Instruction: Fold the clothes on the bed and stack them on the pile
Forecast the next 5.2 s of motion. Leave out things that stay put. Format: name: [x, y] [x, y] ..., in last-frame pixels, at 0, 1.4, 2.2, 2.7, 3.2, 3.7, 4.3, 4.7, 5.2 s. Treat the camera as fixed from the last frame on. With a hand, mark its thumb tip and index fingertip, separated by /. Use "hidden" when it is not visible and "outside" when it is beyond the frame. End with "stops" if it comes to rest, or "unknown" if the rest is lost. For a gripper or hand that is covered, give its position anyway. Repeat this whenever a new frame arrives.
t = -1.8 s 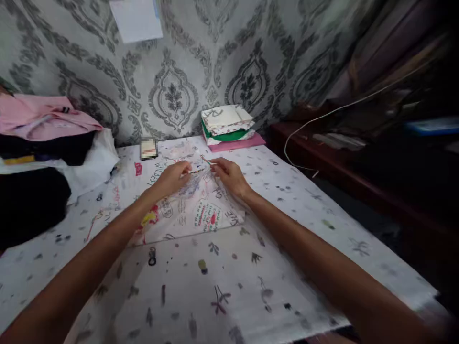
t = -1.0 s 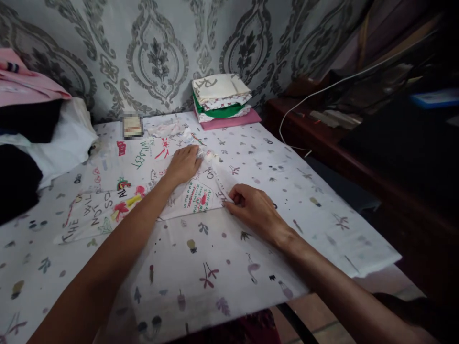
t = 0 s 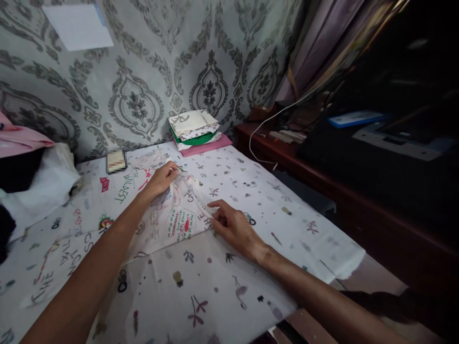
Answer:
white T-shirt with colorful lettering and cartoons: [136, 204] [140, 214] [136, 210] [132, 215] [119, 222] [120, 221] [117, 218] [114, 221] [128, 218]
left hand: [178, 170]/[177, 173] [152, 193]/[149, 187] [156, 204]/[158, 190] [99, 239]/[96, 222] [43, 243]/[39, 245] [43, 248]/[45, 241] [79, 246]/[94, 238] [79, 256]/[87, 235] [77, 260]/[81, 235]
right hand: [213, 220]/[206, 209] [184, 177]/[184, 183] [164, 187]/[158, 183] [161, 206]/[159, 193] [160, 208]/[159, 196] [161, 209]/[159, 197] [130, 244]/[126, 241] [109, 258]/[100, 248] [157, 244]/[150, 224]

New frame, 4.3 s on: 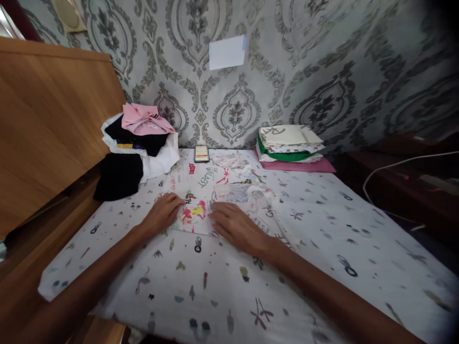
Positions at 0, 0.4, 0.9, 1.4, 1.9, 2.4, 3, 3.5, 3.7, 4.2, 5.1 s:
white T-shirt with colorful lettering and cartoons: [212, 199] [206, 200] [214, 203] [214, 203] [214, 203] [215, 202] [212, 210] [213, 211] [218, 210] stops
left hand: [180, 206]/[186, 206] [176, 212]/[180, 201] [172, 215]/[175, 199] [171, 214]/[173, 200] [186, 166]/[190, 163] [185, 163]/[187, 166] [172, 183]/[174, 184] [175, 182]/[176, 179] [208, 197]/[217, 186] [221, 199]/[225, 201] [247, 201]/[249, 189]
right hand: [215, 224]/[209, 219] [194, 225]/[188, 215] [232, 236]/[228, 217] [263, 239]/[252, 225] [242, 157]/[244, 154] unknown

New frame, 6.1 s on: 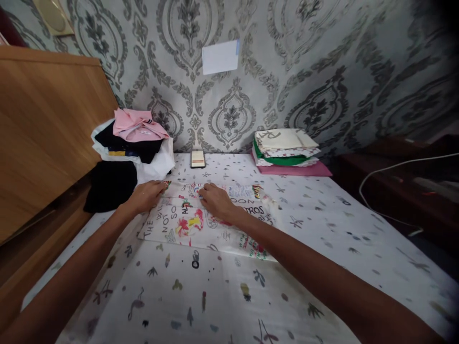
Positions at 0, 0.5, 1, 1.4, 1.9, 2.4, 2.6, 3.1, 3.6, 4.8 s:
left hand: [160, 191]/[164, 194] [155, 192]/[163, 191] [192, 196]/[188, 186] [184, 196]/[178, 185] [183, 196]/[178, 185] [229, 224]/[225, 203] [225, 225]/[222, 203] [169, 215]/[166, 200] [168, 184]/[163, 184] [175, 177]/[171, 174]
right hand: [204, 198]/[202, 200] [205, 196]/[201, 198] [198, 197]/[195, 188] [201, 195]/[198, 189] [251, 193]/[251, 185] [240, 215]/[240, 201] [241, 216]/[240, 202] [242, 215]/[239, 204] [157, 222]/[160, 208] [159, 225]/[161, 226]

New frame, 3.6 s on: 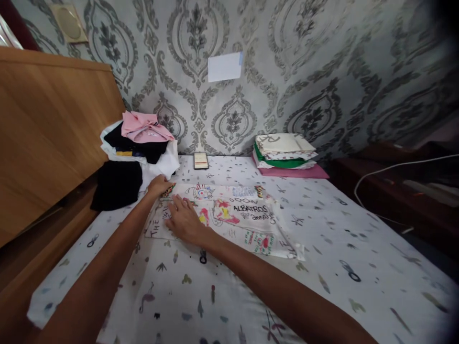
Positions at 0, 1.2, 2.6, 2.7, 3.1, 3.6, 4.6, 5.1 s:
white T-shirt with colorful lettering and cartoons: [219, 218] [223, 215] [240, 220] [241, 219] [239, 219] [237, 218] [245, 222] [242, 221]
left hand: [174, 184]/[169, 184] [183, 177]/[178, 174] [217, 187]/[224, 189] [215, 187]/[223, 189] [221, 187]/[220, 186] [221, 185]/[219, 186] [210, 226]/[208, 226] [205, 219]/[200, 217]
right hand: [166, 219]/[168, 206] [169, 221]/[171, 222] [218, 237]/[215, 225] [218, 238]/[214, 225] [218, 237]/[213, 217] [221, 237]/[217, 210] [224, 218]/[222, 206] [224, 209]/[222, 201]

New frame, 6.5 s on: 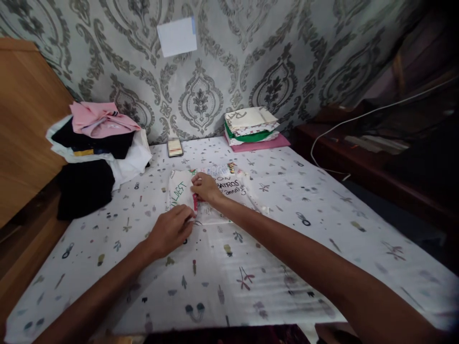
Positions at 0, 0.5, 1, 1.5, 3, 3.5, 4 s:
left hand: [189, 221]/[193, 222] [168, 178]/[172, 177] [170, 172]/[169, 173] [181, 181]/[184, 178] [192, 167]/[192, 165] [190, 165]/[194, 161] [188, 180]/[190, 176]

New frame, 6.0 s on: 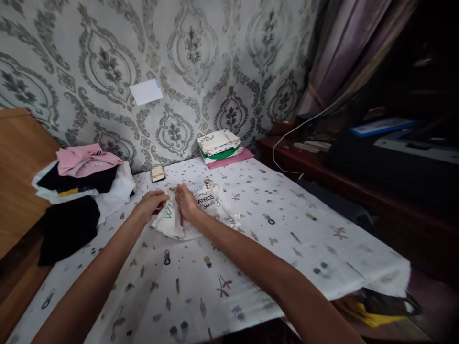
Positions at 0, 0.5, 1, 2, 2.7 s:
white T-shirt with colorful lettering and cartoons: [194, 210] [209, 208] stops
left hand: [175, 198]/[166, 201] [214, 198]/[211, 188] [219, 196]/[212, 187] [193, 182]/[192, 185] [204, 241]/[210, 237]
right hand: [182, 181]/[172, 186] [219, 178]/[198, 180] [214, 171]/[206, 174] [198, 197]/[197, 188] [196, 197]/[195, 190]

